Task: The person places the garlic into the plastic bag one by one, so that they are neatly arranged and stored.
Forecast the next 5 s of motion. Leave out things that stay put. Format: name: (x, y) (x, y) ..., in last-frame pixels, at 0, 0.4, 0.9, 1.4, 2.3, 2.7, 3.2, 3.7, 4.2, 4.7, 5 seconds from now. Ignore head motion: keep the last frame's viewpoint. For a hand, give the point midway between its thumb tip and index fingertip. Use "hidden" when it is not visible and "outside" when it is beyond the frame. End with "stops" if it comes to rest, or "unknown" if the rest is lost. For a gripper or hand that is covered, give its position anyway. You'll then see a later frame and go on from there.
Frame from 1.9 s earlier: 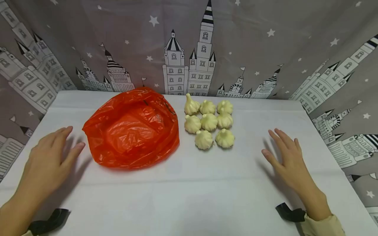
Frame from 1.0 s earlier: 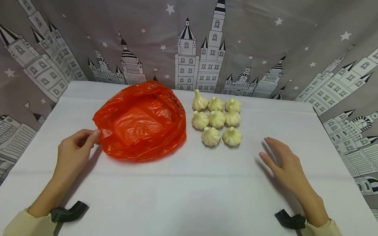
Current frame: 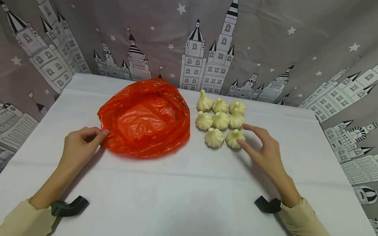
garlic bulb: (234, 139) (234, 139) (236, 138) (235, 129) (208, 113) (191, 107) (173, 102) (154, 99) (132, 97) (125, 107) (125, 112)
right hand: (234, 134) (227, 131) (230, 130) (229, 122) (199, 103) (181, 98) (162, 92) (141, 89) (117, 87) (110, 98) (110, 104)

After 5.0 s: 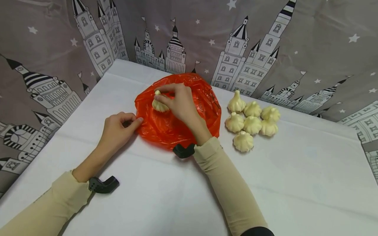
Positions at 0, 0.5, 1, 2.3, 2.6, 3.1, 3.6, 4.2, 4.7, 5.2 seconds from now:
right hand: (149, 93) (148, 95) (147, 91) (173, 103) (184, 108) (208, 116) (230, 123) (238, 128) stops

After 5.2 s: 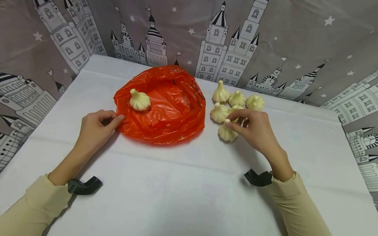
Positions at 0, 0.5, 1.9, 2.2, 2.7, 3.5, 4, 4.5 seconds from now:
garlic bulb: (227, 131) (227, 131) (219, 120) (215, 115) (197, 107) (167, 97) (155, 105) (146, 115)
right hand: (219, 122) (221, 122) (214, 111) (210, 104) (193, 96) (160, 86) (147, 93) (136, 105)

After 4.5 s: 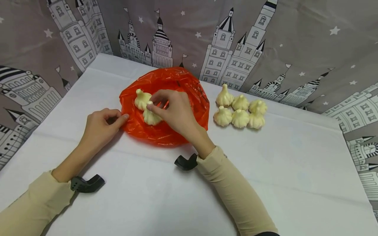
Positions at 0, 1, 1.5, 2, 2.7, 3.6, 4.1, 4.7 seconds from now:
right hand: (142, 105) (149, 103) (161, 101) (177, 102) (215, 102) (258, 107) (252, 109) (252, 109)

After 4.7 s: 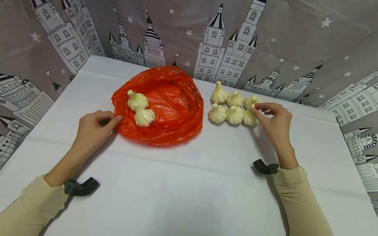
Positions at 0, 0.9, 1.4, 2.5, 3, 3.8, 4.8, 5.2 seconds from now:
garlic bulb: (250, 117) (255, 116) (258, 113) (238, 101) (225, 94) (190, 86) (156, 81) (151, 82)
right hand: (246, 106) (254, 104) (257, 100) (238, 87) (224, 81) (185, 71) (147, 66) (142, 69)

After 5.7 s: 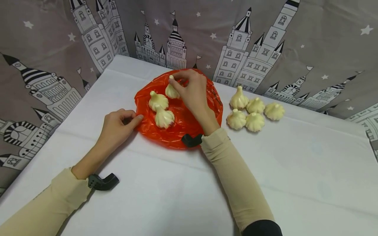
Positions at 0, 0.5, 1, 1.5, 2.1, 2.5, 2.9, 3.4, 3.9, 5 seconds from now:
garlic bulb: (255, 122) (255, 122) (255, 122) (255, 122) (255, 122) (255, 122) (255, 122) (255, 122) (256, 120) (263, 116)
right hand: (164, 78) (162, 83) (170, 78) (178, 80) (205, 88) (225, 95) (252, 100) (248, 111) (248, 112) (256, 107)

